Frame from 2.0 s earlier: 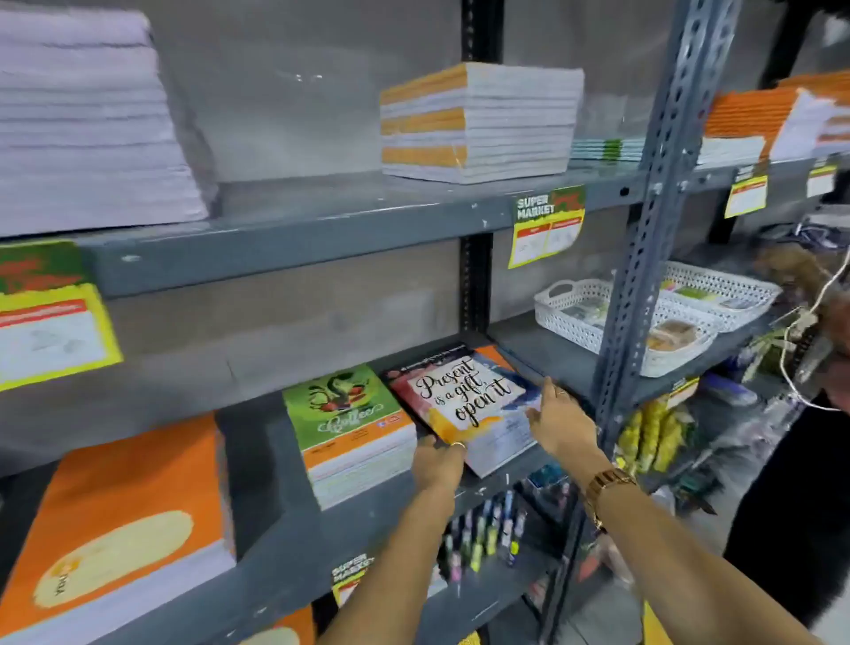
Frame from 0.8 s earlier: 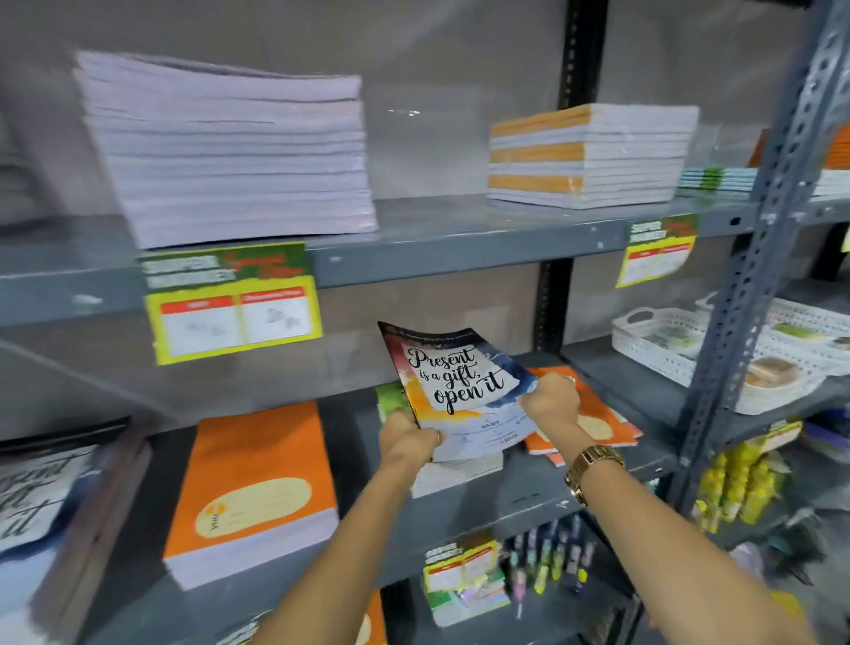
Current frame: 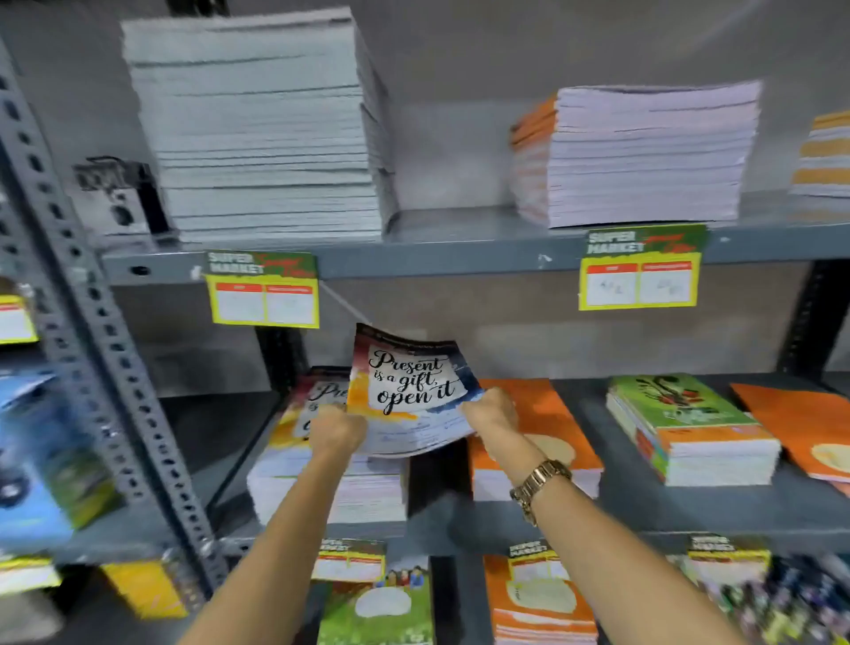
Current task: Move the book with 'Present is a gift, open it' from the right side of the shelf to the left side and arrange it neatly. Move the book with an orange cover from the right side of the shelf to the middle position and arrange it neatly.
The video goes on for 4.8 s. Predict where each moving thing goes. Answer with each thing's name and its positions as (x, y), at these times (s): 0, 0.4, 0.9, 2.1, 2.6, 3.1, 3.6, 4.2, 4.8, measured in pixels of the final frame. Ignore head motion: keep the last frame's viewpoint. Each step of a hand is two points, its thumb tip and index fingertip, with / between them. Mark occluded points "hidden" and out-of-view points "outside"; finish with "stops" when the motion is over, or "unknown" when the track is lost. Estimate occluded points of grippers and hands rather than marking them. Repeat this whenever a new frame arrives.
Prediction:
'Present is a gift, open it' book: (409, 390) (356, 411) (353, 417) (328, 416) stops
orange notebook: (804, 426) (804, 426) (804, 426) (804, 426) (804, 426) (807, 441) (807, 399) (602, 377) (517, 415)
left hand: (348, 425)/(358, 426) (275, 440)/(284, 444) (258, 461)/(269, 466) (629, 394)/(630, 372) (814, 429)/(801, 407) (825, 462)/(835, 465) (806, 429)/(826, 424) (585, 418)/(587, 412) (487, 458)/(495, 457)
right hand: (467, 407)/(475, 407) (388, 434)/(393, 435) (392, 452)/(400, 444) (753, 422)/(746, 411) outside outside outside (693, 422)/(690, 408) (576, 447)/(580, 452)

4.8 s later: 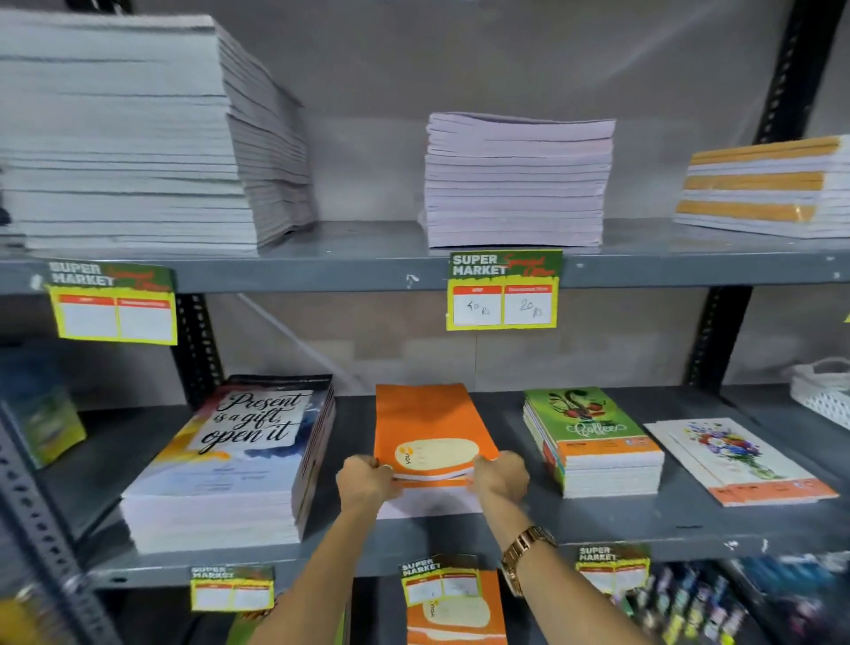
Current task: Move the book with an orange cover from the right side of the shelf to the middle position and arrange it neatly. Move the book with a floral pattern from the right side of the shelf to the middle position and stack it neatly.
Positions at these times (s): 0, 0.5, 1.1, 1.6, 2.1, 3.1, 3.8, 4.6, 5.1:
floral notebook: (737, 457) (737, 457) (737, 457) (737, 457) (770, 445) (610, 403) (603, 422) stops
floral notebook: hidden hidden hidden (764, 438) (764, 438) (764, 438) (764, 438) (749, 450) (767, 434)
left hand: (385, 475)/(388, 474) (428, 454)/(413, 431) (610, 445)/(602, 417) (717, 497)/(710, 476) (767, 525)/(707, 480) (616, 541)/(607, 502) (640, 542)/(625, 505) (700, 530)/(688, 490) (690, 540)/(684, 499)
right hand: (477, 461)/(483, 465) (508, 450)/(520, 449) (699, 456)/(699, 448) (798, 490)/(833, 497) (790, 484)/(831, 487) (657, 432)/(660, 429) (688, 433)/(683, 441) (751, 489)/(810, 475) (771, 463)/(803, 454)

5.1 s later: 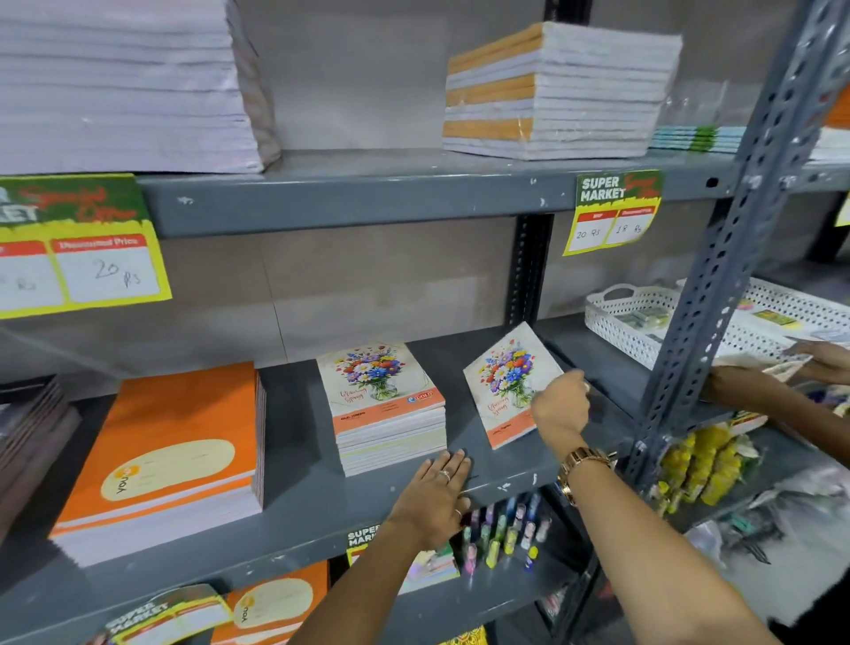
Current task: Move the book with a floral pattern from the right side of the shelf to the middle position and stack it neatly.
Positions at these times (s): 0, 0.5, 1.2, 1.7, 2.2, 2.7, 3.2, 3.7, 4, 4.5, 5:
floral notebook: (513, 382) (421, 317) (363, 376) (367, 376) (369, 377) (373, 377) stops
left hand: (465, 493)/(468, 450) (397, 530)/(403, 480) (329, 494)/(337, 489) (361, 433)/(345, 403) (361, 443)/(339, 400) (358, 447)/(339, 399) (352, 450)/(326, 398) (346, 449)/(342, 400) (344, 447)/(339, 404) (342, 444)/(337, 402) (296, 448)/(275, 406)
right hand: (543, 399)/(569, 385) (472, 327)/(484, 307) (420, 379)/(438, 382) (444, 405)/(427, 400) (439, 407)/(420, 397) (444, 414)/(430, 398) (426, 408)/(417, 380) (428, 408)/(416, 379) (429, 408)/(415, 378) (431, 408)/(415, 381) (377, 426)/(382, 395)

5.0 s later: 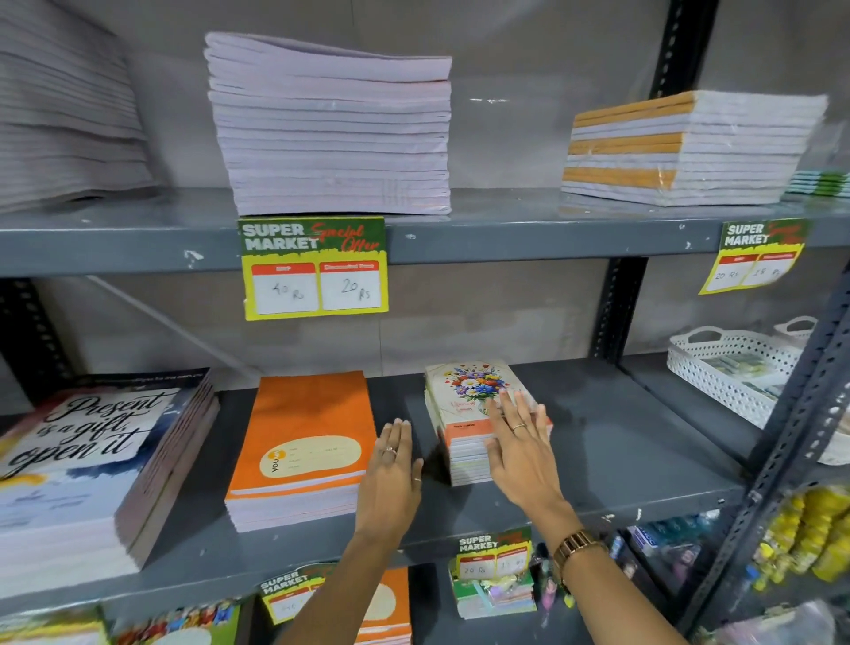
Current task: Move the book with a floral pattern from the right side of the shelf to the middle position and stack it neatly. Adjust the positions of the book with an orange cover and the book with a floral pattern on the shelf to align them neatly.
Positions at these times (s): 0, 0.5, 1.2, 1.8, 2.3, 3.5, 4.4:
'Present is a gift, open it' book: (86, 442) (86, 442) (86, 442) (86, 442) (86, 442) (133, 434) (131, 439)
left hand: (421, 452)/(401, 411) (295, 476)/(293, 435) (264, 489)/(275, 449) (258, 491)/(268, 451) (218, 507)/(208, 441) (12, 538)/(13, 487) outside
right hand: (492, 441)/(491, 412) (350, 480)/(357, 449) (320, 493)/(333, 453) (329, 552)/(339, 504) (299, 492)/(306, 435) (71, 525)/(98, 469) (84, 513)/(89, 474)

